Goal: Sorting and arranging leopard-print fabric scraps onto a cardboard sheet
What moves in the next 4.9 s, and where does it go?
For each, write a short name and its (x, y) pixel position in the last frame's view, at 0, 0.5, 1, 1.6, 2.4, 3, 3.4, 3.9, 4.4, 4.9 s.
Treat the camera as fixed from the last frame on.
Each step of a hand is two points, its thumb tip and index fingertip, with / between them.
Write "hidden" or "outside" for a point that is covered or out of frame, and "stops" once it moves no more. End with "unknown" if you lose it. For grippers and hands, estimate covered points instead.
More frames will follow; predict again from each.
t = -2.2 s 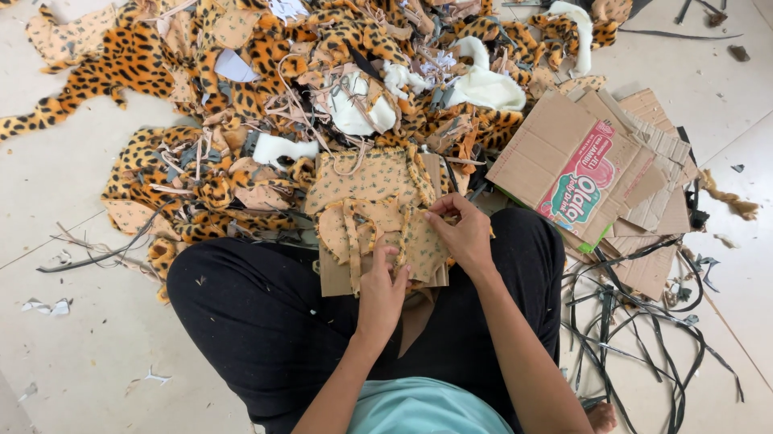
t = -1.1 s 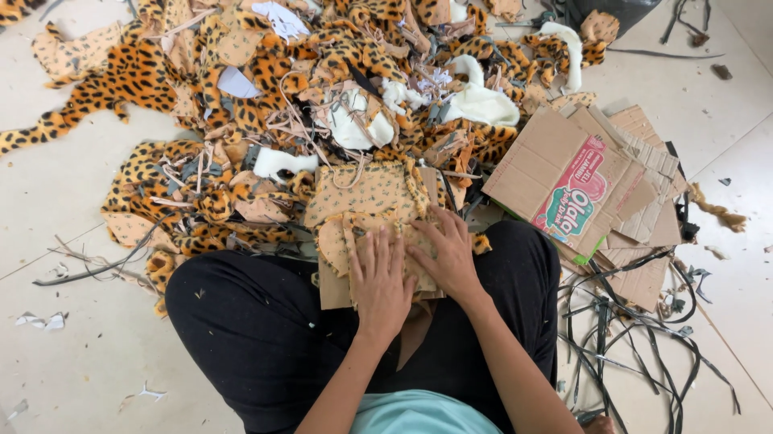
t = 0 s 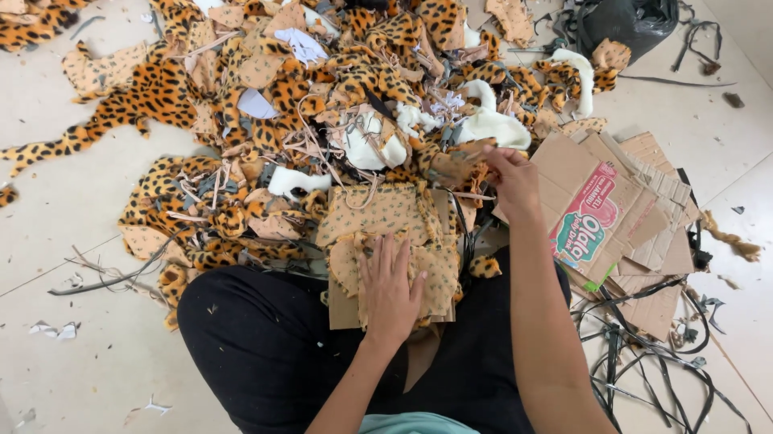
narrow tan-backed leopard scrap: (460, 164) (504, 149) (464, 207) (372, 286) (434, 274) (434, 274) (434, 274) (434, 274) (434, 274) hidden
wide tan-backed fabric scrap: hidden hidden hidden hidden (293, 223) (319, 247) (347, 270) (379, 302) (382, 296) (390, 290)
left hand: (424, 270)/(409, 241) (442, 242)/(423, 204) (479, 221)/(463, 195) (358, 262)/(362, 250) (276, 232)/(273, 224) (294, 258)/(303, 238) (312, 255)/(315, 249) (351, 293)/(343, 282) (353, 288)/(343, 271) (367, 274)/(359, 253)
right hand: (483, 150)/(492, 156) (535, 130)/(548, 138) (459, 188)/(479, 180) (385, 305)/(386, 291) (363, 208)/(373, 176) (325, 238)/(317, 230) (346, 250)/(331, 239) (405, 308)/(404, 275) (412, 304)/(417, 283) (412, 282)/(407, 259)

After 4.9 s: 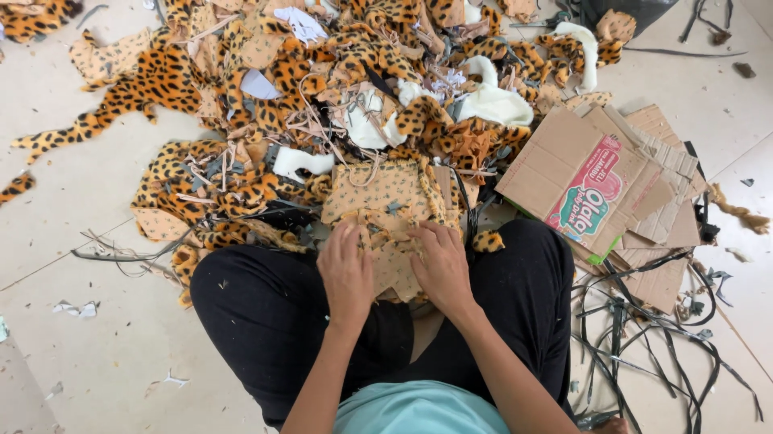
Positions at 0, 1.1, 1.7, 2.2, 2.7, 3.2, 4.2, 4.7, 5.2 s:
tangle of strings with black and white scraps: (359, 106) (346, 105) (350, 74) (356, 88) (399, 24) (405, 141) (386, 206) stops
white fleece scrap: (372, 129) hidden (337, 109) (352, 117) stops
left hand: (369, 250)/(361, 228) (320, 160)/(313, 145) (320, 155)/(313, 140) (331, 150)/(325, 134) (335, 152)/(328, 133) (343, 136)/(370, 129) (362, 219)/(337, 190) (378, 218)/(357, 181) (388, 233)/(364, 193)
right hand: (414, 257)/(409, 235) (310, 131)/(334, 87) (354, 90)/(346, 61) (355, 119)/(356, 90) (395, 32)/(396, 9) (423, 153)/(414, 120) (412, 204)/(414, 187) (419, 199)/(421, 183) (398, 235)/(394, 211)

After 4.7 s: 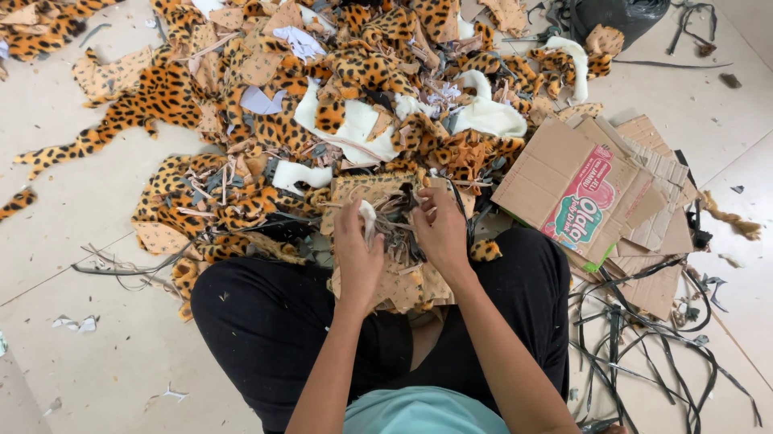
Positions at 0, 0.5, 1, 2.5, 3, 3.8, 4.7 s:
orange fabric scrap: (469, 152) (469, 152) (471, 155) (396, 271) (402, 276) (377, 278) (377, 278)
small leopard-print scrap: (486, 250) (486, 250) (486, 250) (486, 250) (486, 250) (486, 250) (500, 235)
left hand: (378, 230)/(358, 194) (388, 244)/(364, 205) (390, 234)/(365, 202) (385, 284)/(363, 239) (394, 250)/(374, 216) (399, 253)/(384, 216) (415, 246)/(397, 219)
right hand: (418, 210)/(420, 195) (397, 246)/(393, 222) (456, 173)/(481, 146) (440, 264)/(430, 250) (416, 270)/(405, 254) (403, 252)/(412, 222) (492, 242)/(496, 230)

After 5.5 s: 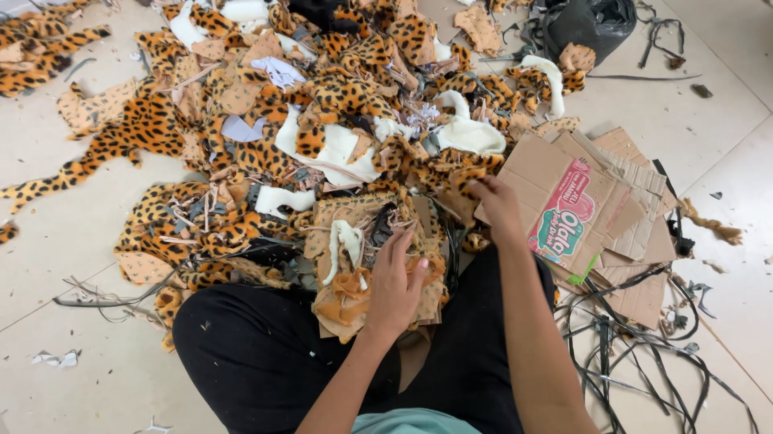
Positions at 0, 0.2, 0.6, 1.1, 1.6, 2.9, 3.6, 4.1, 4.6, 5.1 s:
leopard-print fabric piece: (465, 190) (486, 184) (403, 269) (390, 282) (359, 223) (355, 217) stops
leopard-print fabric piece: hidden hidden hidden hidden (394, 160) (394, 160) (400, 158) (437, 236) (364, 264) (362, 248)
left hand: (424, 257)/(412, 231) (454, 255)/(437, 226) (404, 267)/(406, 237) (387, 297)/(384, 281) (337, 220)/(333, 211) (367, 240)/(354, 216) (370, 228)/(356, 207) (388, 231)/(393, 214) (344, 269)/(329, 254) (334, 261)/(322, 246)
right hand: (466, 180)/(467, 181) (496, 190)/(490, 179) (429, 236)/(421, 224) (411, 263)/(412, 237) (396, 224)/(400, 200) (369, 240)/(363, 215) (421, 168)/(411, 151) (434, 230)/(446, 212) (392, 268)/(387, 245) (395, 259)/(386, 234)

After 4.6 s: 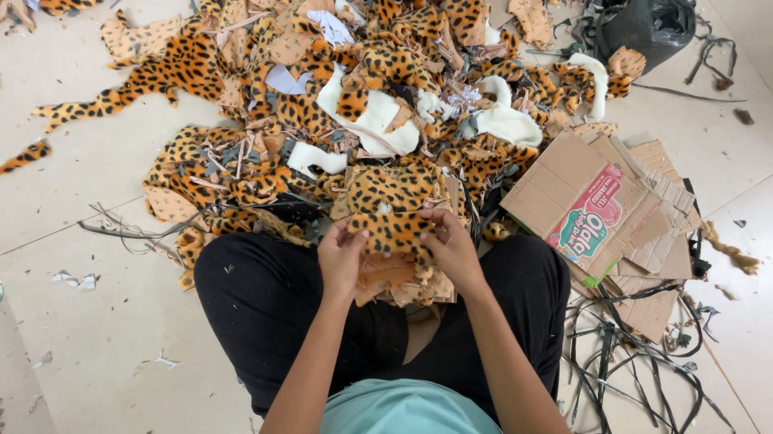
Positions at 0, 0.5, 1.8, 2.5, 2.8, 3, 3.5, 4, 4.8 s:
white fleece scrap: (376, 121) (376, 121) (376, 121) (376, 121) (376, 121) (376, 121) (384, 149) (376, 152) (376, 152)
leopard-print fabric piece: (391, 231) (390, 215) (419, 235) stops
crumpled leopard-print fabric clump: (380, 71) (380, 71) (380, 71) (380, 71) (380, 71) (377, 60) (385, 121) (385, 118) (385, 129)
left hand: (370, 232)/(357, 216) (361, 224)/(352, 207) (409, 239)/(415, 212) (414, 212)/(405, 187) (392, 150)/(380, 125) (377, 136)/(361, 114) (385, 151)/(365, 120) (384, 153)/(363, 121) (426, 152)/(425, 148)
right hand: (420, 238)/(419, 214) (425, 230)/(419, 204) (429, 249)/(430, 210) (421, 179)/(411, 167) (390, 85)/(413, 43) (361, 76)/(403, 31) (412, 146)/(391, 131) (405, 96)/(403, 79) (475, 109)/(467, 110)

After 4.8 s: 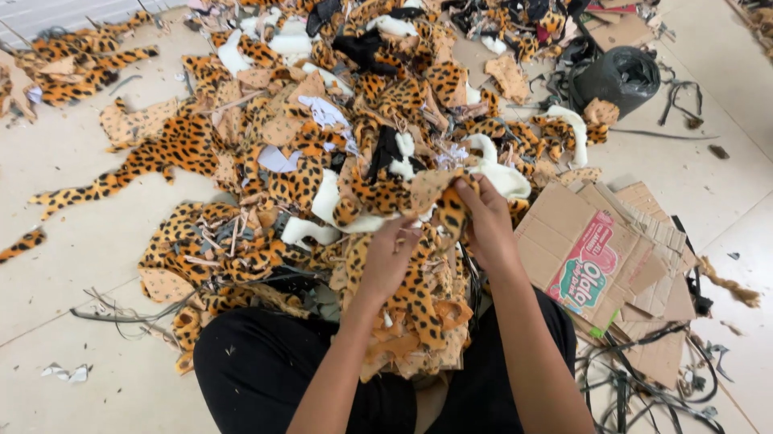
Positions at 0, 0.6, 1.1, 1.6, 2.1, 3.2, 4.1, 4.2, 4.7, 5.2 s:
oblong leopard-print fabric piece: (442, 203) (449, 312) (460, 305) (463, 304) (447, 327) stops
short leopard-print fabric piece: hidden hidden hidden hidden hidden hidden (398, 284) (390, 310) (386, 308) (392, 302)
left hand: (419, 227)/(417, 219) (430, 255)/(413, 272) (443, 242)/(451, 233) (435, 242)/(441, 219) (427, 291)/(415, 264) (408, 284)/(396, 257) (403, 289)/(396, 276) (385, 301)/(378, 288) (362, 322)/(358, 320) (381, 318)/(374, 293)
right hand: (463, 184)/(455, 184) (438, 336)/(431, 318) (456, 342)/(450, 335) (452, 347)/(457, 359) (459, 301)/(462, 284) (415, 248)/(416, 231) (405, 298)/(408, 283) (400, 314)/(401, 299) (413, 322)/(413, 302) (401, 311)/(405, 288)

